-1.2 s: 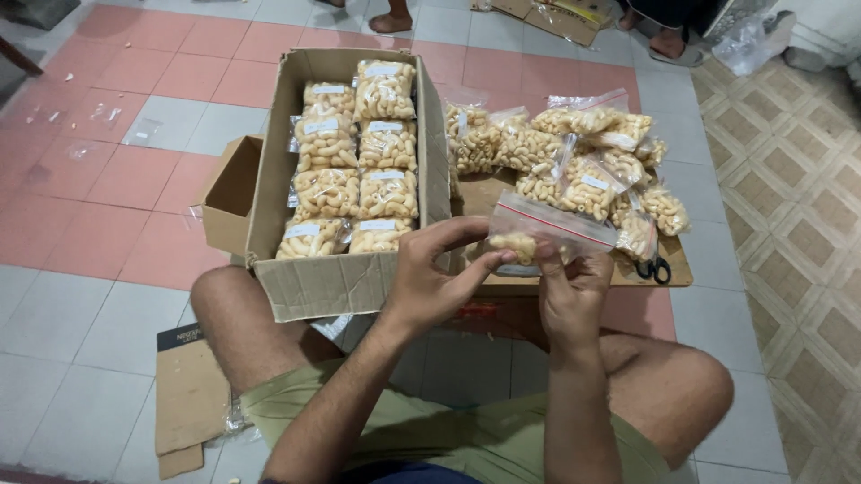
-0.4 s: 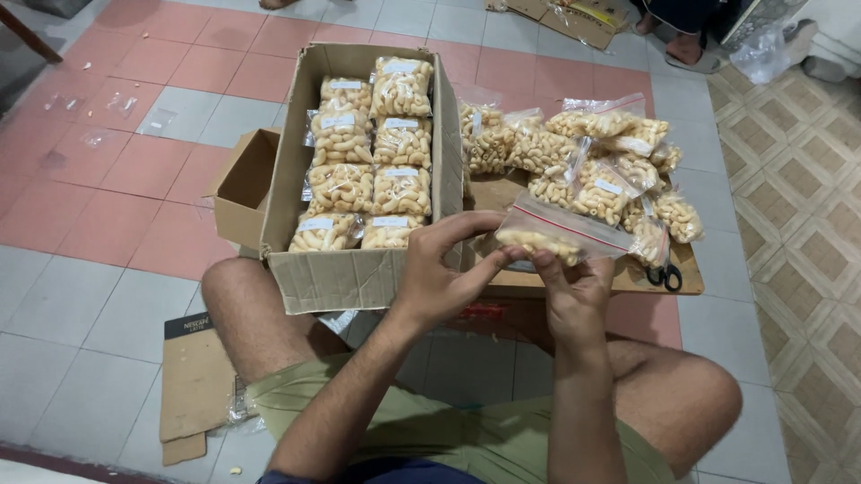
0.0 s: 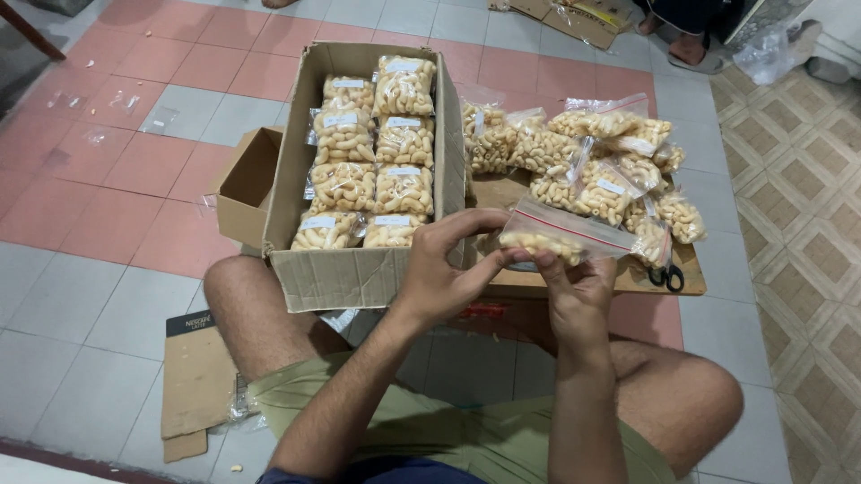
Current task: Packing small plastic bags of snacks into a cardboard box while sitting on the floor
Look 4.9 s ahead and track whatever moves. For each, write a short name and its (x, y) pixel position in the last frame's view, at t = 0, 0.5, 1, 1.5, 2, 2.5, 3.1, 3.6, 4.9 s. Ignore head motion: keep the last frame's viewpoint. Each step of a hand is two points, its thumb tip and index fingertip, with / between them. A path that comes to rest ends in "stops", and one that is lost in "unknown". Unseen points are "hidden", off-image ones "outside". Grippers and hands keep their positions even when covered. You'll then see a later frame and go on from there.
clear zip bag of puffed snacks: (558, 241) (556, 235) (519, 225) (467, 236) (362, 249) (327, 214) (326, 83) (324, 73) (336, 83)
left hand: (518, 252)/(512, 227) (529, 262)/(515, 218) (472, 220)/(469, 217) (408, 240)/(406, 241) (311, 256)/(253, 199) (281, 237)/(221, 168) (289, 187)/(258, 137) (280, 190)/(265, 139) (300, 190)/(295, 169)
right hand: (542, 246)/(546, 231) (545, 252)/(554, 226) (501, 258)/(623, 250) (439, 279)/(465, 210) (355, 288)/(349, 230) (324, 249)/(291, 174) (314, 112)/(310, 69) (312, 102)/(308, 54) (596, 212)/(591, 207)

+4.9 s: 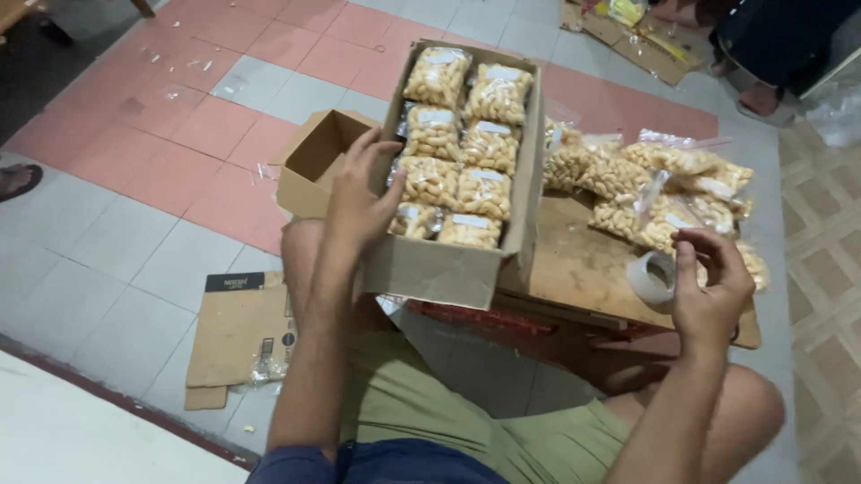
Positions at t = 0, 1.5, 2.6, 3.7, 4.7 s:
clear zip bag of puffed snacks: (671, 223) (671, 223) (671, 223) (724, 228) (732, 243)
left hand: (405, 170)/(401, 150) (427, 182)/(429, 167) (428, 179)/(427, 179) stops
right hand: (687, 241)/(683, 235) (647, 258)/(664, 241) (658, 260)/(668, 245) (740, 248)/(767, 247) (769, 262)/(764, 251)

